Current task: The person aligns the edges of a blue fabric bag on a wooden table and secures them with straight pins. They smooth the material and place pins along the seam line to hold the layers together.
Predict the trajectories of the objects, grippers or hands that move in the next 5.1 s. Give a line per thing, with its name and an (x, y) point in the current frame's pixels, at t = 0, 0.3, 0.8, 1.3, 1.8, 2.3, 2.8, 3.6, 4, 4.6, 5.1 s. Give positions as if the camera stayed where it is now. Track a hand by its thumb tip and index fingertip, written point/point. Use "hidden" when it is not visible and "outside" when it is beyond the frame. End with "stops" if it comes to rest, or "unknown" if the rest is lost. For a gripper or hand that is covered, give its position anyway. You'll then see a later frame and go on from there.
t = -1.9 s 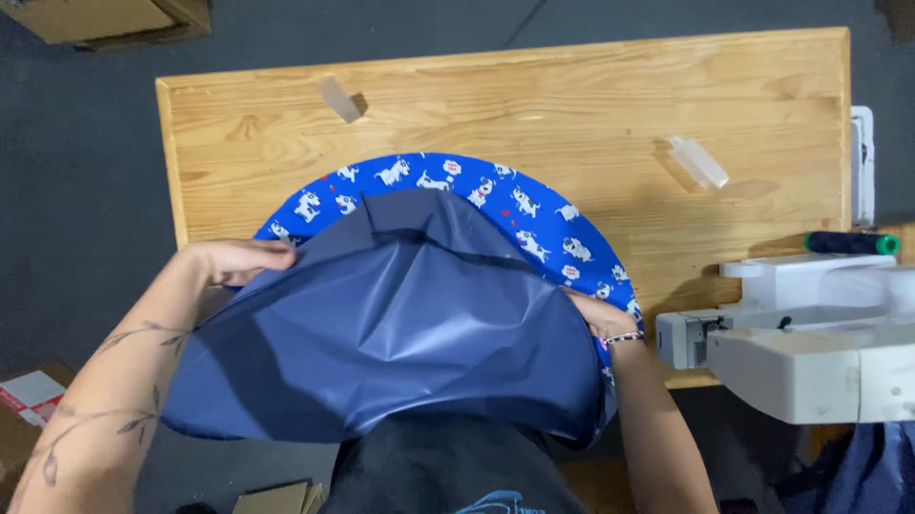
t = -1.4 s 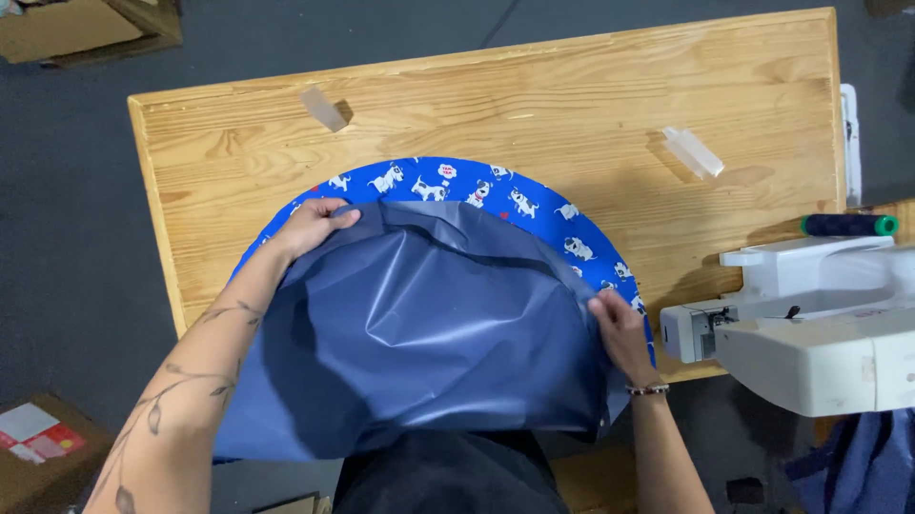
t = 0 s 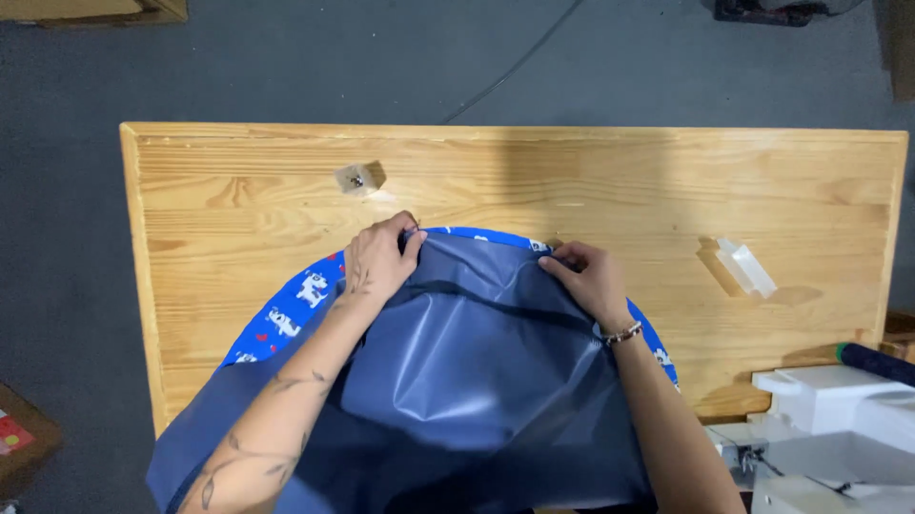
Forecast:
navy blue fabric cover: (443, 378) (457, 367) (452, 375) (431, 370) (440, 368) (448, 363) (454, 364) (472, 368) (456, 366) (433, 365) (419, 361)
bright blue dog-print fabric: (636, 328) (636, 328) (636, 311) (635, 331) (616, 317) (619, 314) (622, 317) (630, 317) (587, 291) (590, 296) (583, 288)
left hand: (420, 237)/(413, 235) (453, 238)/(441, 225) (462, 239)/(463, 230) (476, 237)/(474, 240) (468, 228)/(464, 241) (470, 228)/(470, 240) (459, 243)/(472, 235) (468, 247)/(480, 234) (427, 253)/(416, 241) (421, 252)/(412, 230) (417, 245)/(403, 232)
right hand: (538, 262)/(550, 256) (542, 248)/(553, 252) (509, 225)/(510, 205) (525, 230)/(535, 225) (491, 242)/(498, 239) (487, 240)/(491, 240) (495, 246)/(496, 239) (493, 250)/(496, 241) (560, 237)/(568, 217) (464, 247)/(458, 245) (457, 254)/(456, 257)

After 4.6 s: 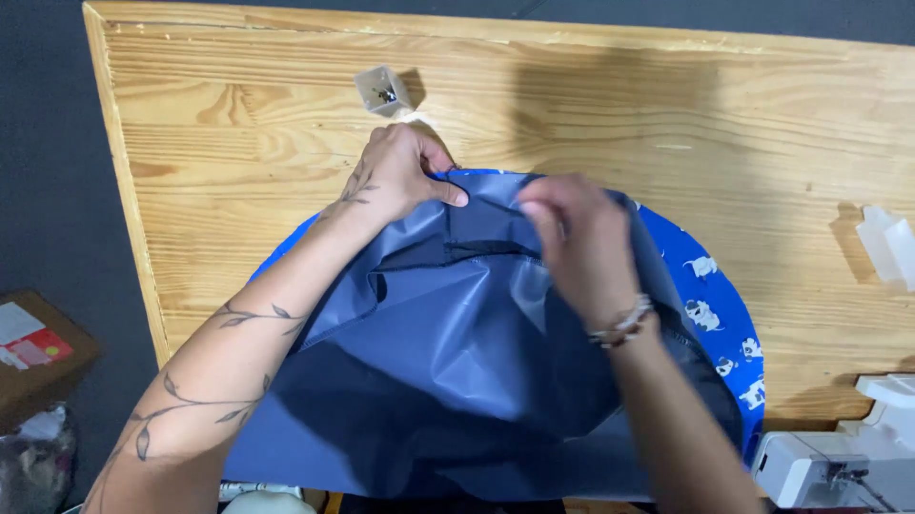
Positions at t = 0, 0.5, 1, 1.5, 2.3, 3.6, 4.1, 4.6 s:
bright blue dog-print fabric: (693, 278) (689, 268) (672, 260) (672, 260) (672, 260) (684, 262) stops
left hand: (465, 200)/(455, 170) (462, 191)/(444, 173) (457, 224)/(453, 197) (448, 256)/(451, 203) (440, 185)/(422, 154) (447, 185)/(432, 185) (449, 186)/(445, 169) (450, 191)/(458, 178)
right hand: (528, 200)/(520, 196) (514, 208)/(513, 212) (509, 205)/(510, 210) (513, 195)/(513, 197) (471, 179)/(474, 168) (476, 180)/(480, 178) (466, 171)/(465, 175) (467, 171)/(468, 175)

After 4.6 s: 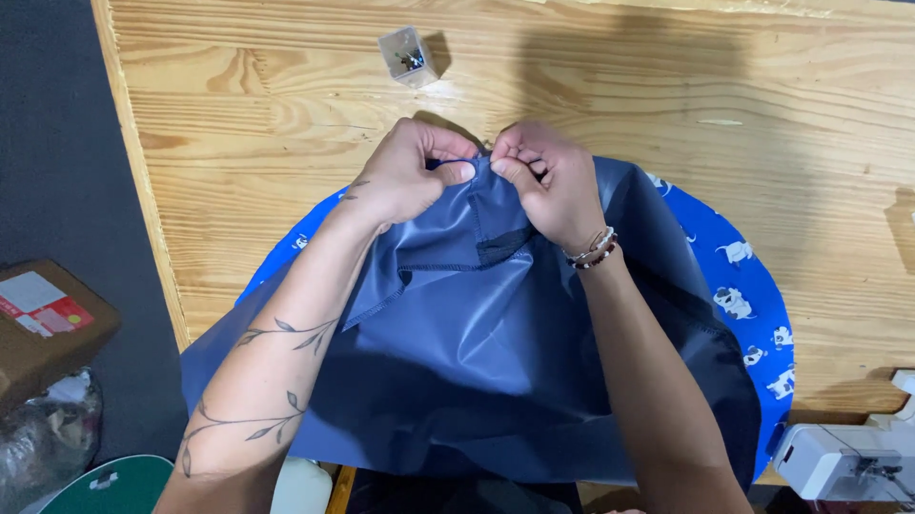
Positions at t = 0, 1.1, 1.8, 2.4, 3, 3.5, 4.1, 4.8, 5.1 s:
bright blue dog-print fabric: (729, 257) (709, 237) stops
translucent plastic pin container: (407, 57) (407, 57) (290, 82) (201, 110) (229, 127) (142, 105) (133, 85) stops
bunch of straight pins: (412, 60) (412, 60) hidden hidden (220, 113) (302, 85) (313, 75) stops
left hand: (476, 170)/(484, 157) (411, 127)/(384, 109) (303, 91)/(314, 37) (234, 115)/(239, 84) (265, 143)/(234, 99) (211, 117)/(144, 62) (182, 136)/(129, 141) (354, 203)/(358, 205) (354, 196)/(358, 191)
right hand: (495, 149)/(496, 154) (501, 132)/(517, 125) (347, 88)/(344, 77) (273, 110)/(271, 87) (244, 89)/(224, 99) (322, 73)/(308, 67) (375, 60)/(363, 57) (472, 97)/(469, 83) (444, 162)/(435, 151)

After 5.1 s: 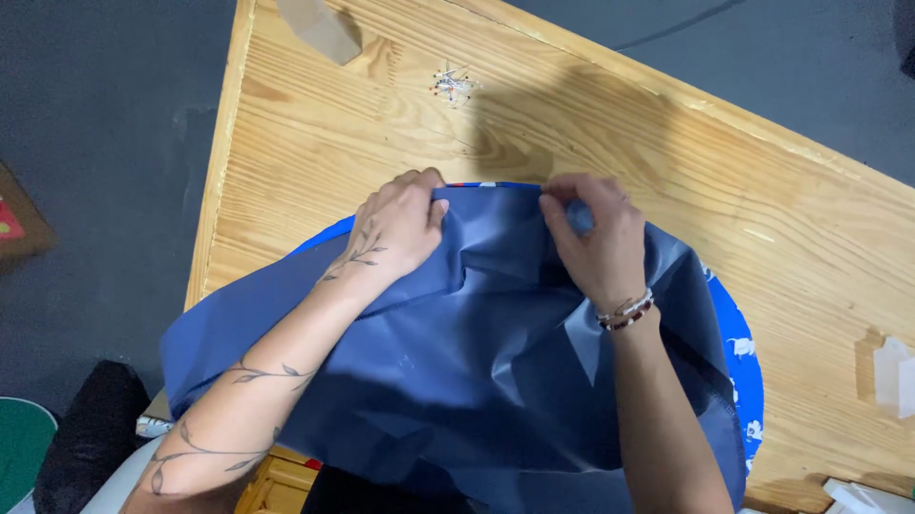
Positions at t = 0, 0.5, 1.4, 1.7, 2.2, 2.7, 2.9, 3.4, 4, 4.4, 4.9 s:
bright blue dog-print fabric: (732, 326) (731, 323) (728, 323) (724, 320) (722, 318) (720, 317) (722, 319) (725, 320) (736, 330) (729, 325) (702, 318)
left hand: (443, 202)/(442, 198) (499, 186)/(489, 186) (465, 196)/(452, 195) (466, 204)/(447, 191) (464, 200)/(443, 180) (472, 205)/(444, 175) (472, 209)/(445, 175) (469, 200)/(454, 193) (464, 207)/(476, 201) (468, 209)/(481, 202) (369, 241)/(372, 219)
right hand: (546, 199)/(545, 187) (568, 181)/(573, 179) (528, 211)/(528, 217) (525, 209)/(523, 213) (523, 210)/(521, 212) (496, 190)/(490, 186) (494, 193)/(486, 187) (491, 193)/(490, 187) (484, 191)/(490, 195) (476, 205)/(512, 173) (427, 216)/(433, 169)

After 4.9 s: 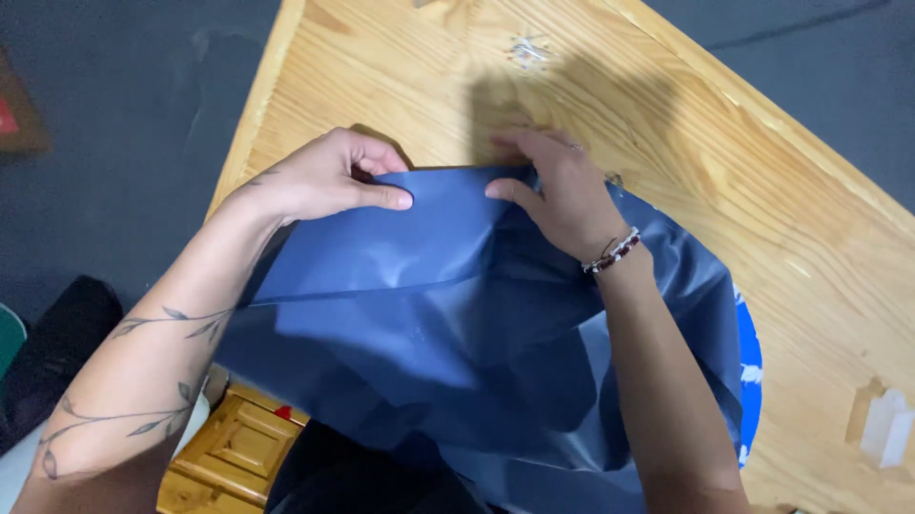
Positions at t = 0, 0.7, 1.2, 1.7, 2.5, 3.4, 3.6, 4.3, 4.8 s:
navy blue fabric cover: (472, 328) (436, 336) (444, 331) (484, 352) (442, 316) (454, 320) (455, 310) (444, 290) (431, 289)
bright blue dog-print fabric: (749, 343) (689, 342) (701, 335) (810, 428) (641, 352) (665, 331) stops
left hand: (414, 203)/(418, 180) (387, 199)/(384, 176) (398, 163)/(395, 161) (410, 302)/(401, 205) (356, 283)/(408, 242) (566, 275)/(583, 204) (563, 266)/(592, 215) (553, 263)/(561, 196) (550, 249)/(561, 187)
right hand: (483, 188)/(497, 139) (457, 187)/(453, 167) (461, 160)/(459, 150) (643, 358)/(666, 342) (586, 400)/(586, 404) (639, 315)/(629, 307) (597, 243)/(594, 250) (591, 267)/(603, 263) (589, 264)/(596, 268)

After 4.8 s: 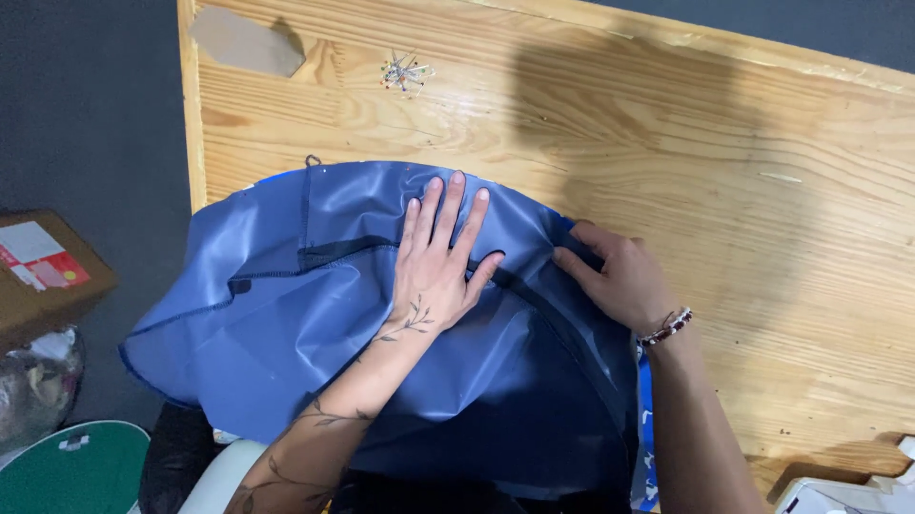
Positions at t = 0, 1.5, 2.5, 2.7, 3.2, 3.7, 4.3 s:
navy blue fabric cover: (400, 328) (385, 332) (374, 332) (372, 329) (381, 331) (427, 327) (452, 339)
bunch of straight pins: (405, 71) (405, 71) (405, 71) (405, 71) (469, 93) (733, 163) (745, 157)
left hand: (502, 253)/(486, 193) (494, 255)/(490, 191) (495, 250)/(475, 192) (492, 251)/(485, 196) (492, 255)/(502, 201) (543, 268)/(557, 224) (559, 280)/(562, 238)
right hand: (556, 251)/(566, 252) (512, 202)/(512, 198) (484, 185)/(506, 160) (477, 126)/(476, 106) (494, 83)/(492, 96) (757, 174)/(754, 176) (801, 227)/(804, 226)

